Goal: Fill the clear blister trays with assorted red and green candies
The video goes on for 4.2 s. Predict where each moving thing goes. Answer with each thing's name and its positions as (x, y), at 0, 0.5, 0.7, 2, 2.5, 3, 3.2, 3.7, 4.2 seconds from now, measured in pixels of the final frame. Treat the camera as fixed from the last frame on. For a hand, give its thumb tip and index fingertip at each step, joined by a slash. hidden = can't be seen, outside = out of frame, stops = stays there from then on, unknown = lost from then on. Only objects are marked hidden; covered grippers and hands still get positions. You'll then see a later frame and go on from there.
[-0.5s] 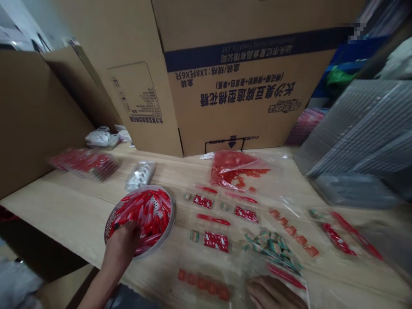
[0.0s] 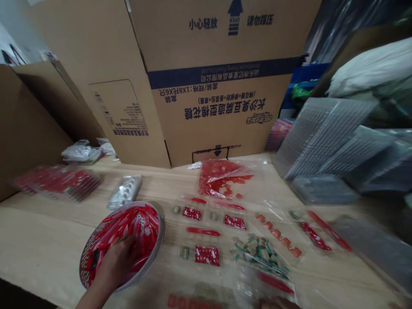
clear blister tray with red sachet: hidden (261, 293) (276, 301) stops
small green and white sachets: hidden hidden hidden hidden hidden (231, 263) (219, 260) (226, 262) (223, 264)
left hand: (131, 245)/(135, 252) (145, 241)/(147, 238) (177, 257)/(180, 253) unknown

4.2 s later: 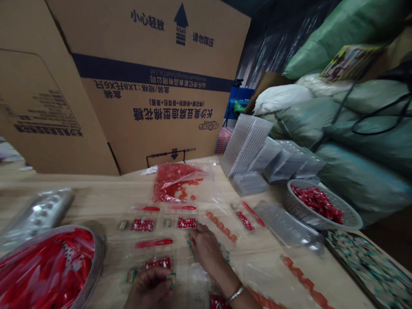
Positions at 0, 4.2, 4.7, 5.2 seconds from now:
small green and white sachets: (171, 278) hidden hidden (201, 285)

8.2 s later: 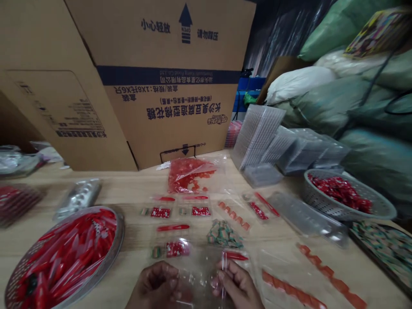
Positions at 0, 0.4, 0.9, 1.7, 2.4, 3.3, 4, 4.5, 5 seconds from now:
clear plastic blister lid: (200, 276) (174, 291) (159, 294) (170, 286) (171, 289) (173, 269) (168, 241) stops
left hand: (180, 279)/(176, 277) (163, 280)/(161, 286) (129, 282)/(132, 270) (135, 278)/(138, 280) (138, 278)/(138, 267) unknown
right hand: (220, 270)/(214, 272) (218, 263)/(198, 249) (190, 292)/(169, 281) (204, 258)/(203, 255) (197, 266)/(197, 264) (192, 264)/(186, 258) (178, 268)/(173, 241) (180, 264)/(173, 240) (178, 263)/(179, 255)

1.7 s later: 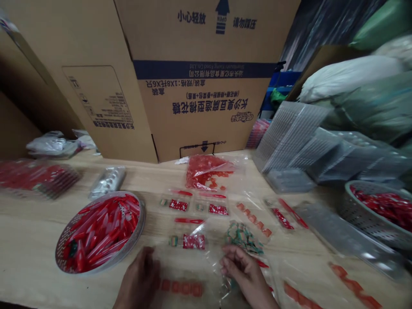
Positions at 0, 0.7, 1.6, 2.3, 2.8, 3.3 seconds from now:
clear plastic blister lid: (188, 275) (189, 278) (191, 260) (185, 232) stops
left hand: (155, 261)/(157, 262) (158, 261)/(158, 251) unknown
right hand: (224, 255)/(221, 252) (218, 261)/(215, 259) (211, 259)/(203, 252) (194, 259)/(190, 233) (197, 256)/(190, 233) (195, 255)/(196, 247)

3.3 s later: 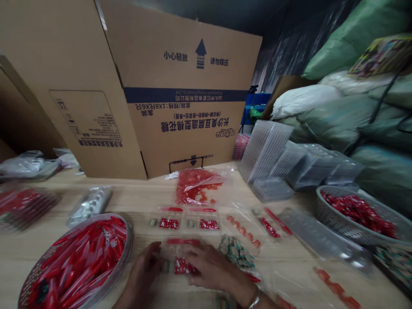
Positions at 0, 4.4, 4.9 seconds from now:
clear plastic blister lid: (178, 257) hidden (182, 229)
handful of orange-red candies: hidden (198, 230) (204, 238)
right hand: (188, 279)/(188, 270) (197, 230)/(197, 231) (201, 232)/(206, 240)

